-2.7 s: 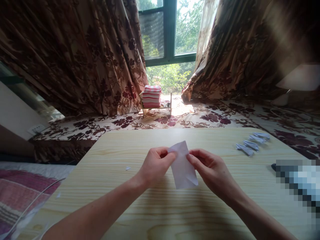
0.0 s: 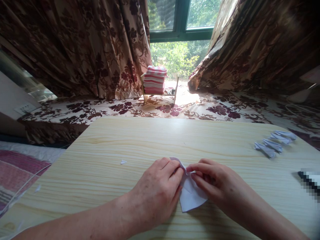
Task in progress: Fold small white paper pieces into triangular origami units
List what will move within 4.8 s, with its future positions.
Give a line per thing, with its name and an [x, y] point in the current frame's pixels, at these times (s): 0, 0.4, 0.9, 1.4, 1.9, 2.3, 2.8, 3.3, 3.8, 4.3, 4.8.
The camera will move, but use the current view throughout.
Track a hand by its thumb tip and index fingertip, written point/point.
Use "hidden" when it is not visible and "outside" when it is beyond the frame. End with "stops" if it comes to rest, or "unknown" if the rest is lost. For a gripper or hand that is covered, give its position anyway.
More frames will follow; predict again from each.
right hand: [191, 174]/[183, 175] [197, 174]/[183, 174] [200, 179]/[186, 181] [203, 180]/[191, 185] [208, 185]/[192, 186] [209, 180]/[195, 184] [204, 171]/[198, 175] [193, 168]/[189, 169] [191, 168]/[189, 172] [192, 168]/[186, 172] [195, 172]/[189, 175]

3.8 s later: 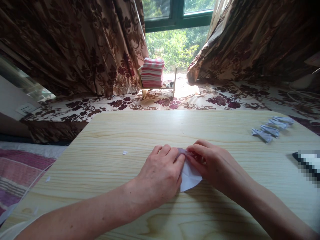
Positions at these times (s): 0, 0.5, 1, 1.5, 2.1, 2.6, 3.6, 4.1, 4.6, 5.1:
left hand: [182, 170]/[184, 160] [181, 168]/[183, 159] [182, 169]/[183, 161] [182, 170]/[182, 163] [181, 170]/[184, 159] [181, 169]/[183, 160] [174, 154]/[175, 154] [176, 156]/[177, 159] [180, 159]/[180, 159] [181, 161]/[181, 161]
right hand: [188, 154]/[187, 158] [190, 154]/[184, 159] [192, 158]/[187, 161] [205, 173]/[192, 172] [206, 165]/[197, 171] [203, 164]/[188, 166] [202, 165]/[186, 163] [204, 166]/[188, 165] [203, 165]/[189, 166] [205, 167]/[190, 168]

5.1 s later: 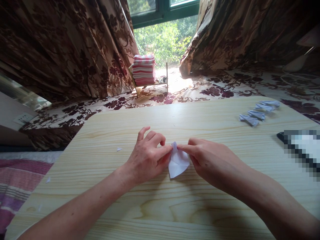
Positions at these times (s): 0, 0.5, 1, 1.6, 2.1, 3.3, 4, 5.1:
creased white paper sheet: [178, 161] [177, 161] [178, 162] [177, 161] [178, 161] [173, 160] [172, 159] [171, 167]
left hand: [169, 152]/[170, 152] [173, 146]/[172, 145] [170, 146]/[172, 148] [169, 148]/[169, 151] [169, 154]/[171, 152] [167, 153]/[168, 151] [161, 155]/[164, 151] [166, 158]/[167, 160]
right hand: [193, 155]/[179, 157] [191, 155]/[179, 156] [193, 155]/[179, 157] [192, 155]/[177, 155] [193, 152]/[178, 152] [176, 147]/[167, 137] [171, 142]/[172, 145] [175, 154]/[172, 158]

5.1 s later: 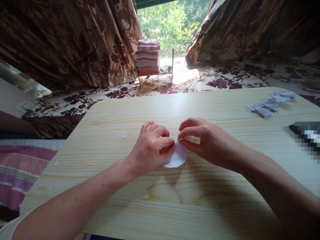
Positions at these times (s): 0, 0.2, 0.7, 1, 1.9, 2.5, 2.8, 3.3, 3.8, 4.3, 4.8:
creased white paper sheet: [178, 153] [178, 155] [178, 154] [178, 155] [177, 155] [180, 156] [182, 157] [180, 159] [184, 161] [181, 161] [180, 162]
left hand: [173, 144]/[174, 147] [174, 145]/[174, 148] [174, 148]/[174, 152] [174, 152]/[177, 152] [175, 151]/[175, 151] [174, 149]/[174, 152] [177, 145]/[170, 141] [178, 150]/[172, 151] [176, 150]/[175, 152] [174, 148]/[177, 152] [163, 130]/[169, 130]
right hand: [182, 141]/[178, 145] [183, 143]/[178, 148] [181, 141]/[180, 147] [179, 140]/[180, 147] [179, 138]/[179, 144] [185, 143]/[192, 150] [185, 142]/[189, 147] [184, 147]/[191, 151] [185, 148]/[194, 153] [186, 150]/[195, 153] [178, 148]/[186, 157]

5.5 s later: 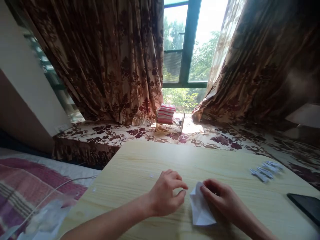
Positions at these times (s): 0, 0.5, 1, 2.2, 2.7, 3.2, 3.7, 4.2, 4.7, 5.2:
left hand: [184, 193]/[189, 193] [190, 193]/[193, 196] [190, 193]/[194, 195] [191, 198]/[194, 196] [191, 199]/[194, 194] [190, 199]/[193, 196] [189, 199]/[193, 197] [189, 202]/[193, 198] [191, 198]/[194, 197] [198, 188]/[196, 189]
right hand: [201, 187]/[203, 196] [201, 195]/[202, 189] [204, 198]/[206, 198] [207, 192]/[197, 183] [206, 191]/[200, 192] [203, 190]/[200, 192] [197, 186]/[195, 190] [199, 189]/[195, 192] [202, 193]/[205, 192] [205, 191]/[208, 198]

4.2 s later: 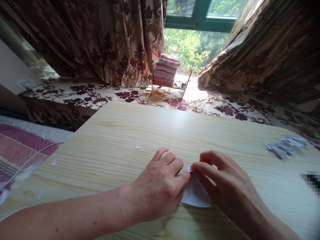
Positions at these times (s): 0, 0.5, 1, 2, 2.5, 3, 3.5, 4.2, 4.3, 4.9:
creased white paper sheet: [194, 190] [197, 184] [200, 184] [203, 175] [213, 173] [212, 170] [211, 174] [213, 177] stops
left hand: [183, 184]/[187, 178] [186, 181]/[190, 179] [197, 167]/[194, 167] [207, 159]/[203, 154] [209, 158]/[212, 169] [214, 161]/[214, 168] [212, 161]/[211, 173] [214, 163]/[216, 176] [215, 161]/[216, 175] [212, 163]/[211, 175]
right hand: [199, 169]/[192, 172] [202, 174]/[206, 171] [206, 170]/[209, 179] [214, 168]/[214, 172] [220, 163]/[212, 164] [220, 165]/[214, 166] [219, 165]/[218, 170] [218, 169]/[216, 170] [219, 169]/[217, 169] [222, 169]/[219, 173]

